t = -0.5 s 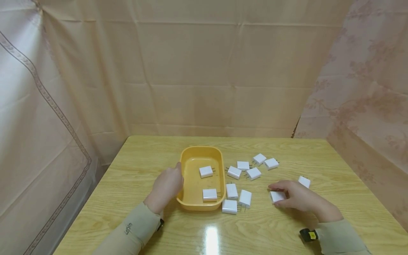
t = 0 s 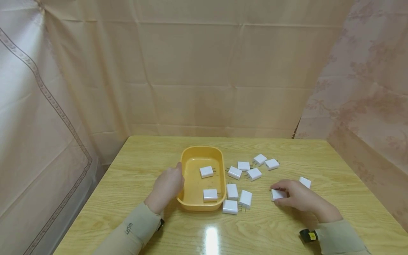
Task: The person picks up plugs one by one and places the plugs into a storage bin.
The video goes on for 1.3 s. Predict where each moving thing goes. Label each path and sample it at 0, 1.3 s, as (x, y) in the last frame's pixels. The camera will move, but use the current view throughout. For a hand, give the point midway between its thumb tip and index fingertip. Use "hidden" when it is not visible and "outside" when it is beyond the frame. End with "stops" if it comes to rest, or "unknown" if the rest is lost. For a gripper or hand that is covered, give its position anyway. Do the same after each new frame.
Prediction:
white plug: (279, 194) (267, 178)
right hand: (272, 194) (263, 178)

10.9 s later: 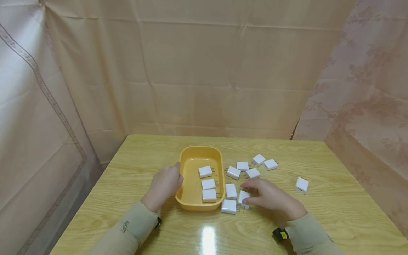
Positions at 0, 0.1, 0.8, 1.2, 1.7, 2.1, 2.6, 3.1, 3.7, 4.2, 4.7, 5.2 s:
white plug: (244, 199) (243, 199) (246, 196) (246, 196) (247, 196) (248, 195) (249, 190) (250, 181) (253, 175) (249, 175) (240, 173) (231, 172)
right hand: (242, 194) (242, 195) (243, 196) (244, 196) (244, 196) (245, 194) (247, 190) (248, 180) (251, 175) (246, 177) (238, 174) (229, 172)

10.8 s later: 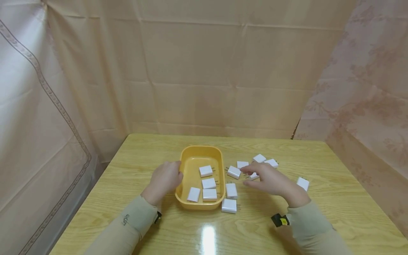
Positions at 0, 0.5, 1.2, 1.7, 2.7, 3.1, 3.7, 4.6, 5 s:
right hand: (242, 177) (242, 178) (239, 186) (235, 191) (233, 198) (231, 201) (230, 203) (235, 206) (235, 206)

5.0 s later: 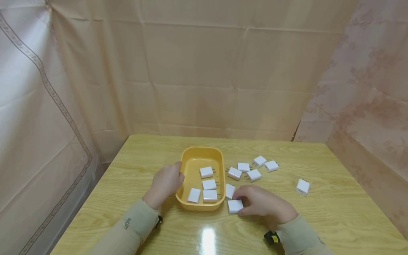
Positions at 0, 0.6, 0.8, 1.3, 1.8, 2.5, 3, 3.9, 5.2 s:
white plug: (235, 206) (237, 204) (237, 204) (237, 203) (237, 203) (237, 197) (237, 186) (216, 176) (202, 184)
right hand: (235, 208) (237, 205) (236, 205) (236, 205) (236, 205) (238, 198) (237, 186) (216, 178) (202, 179)

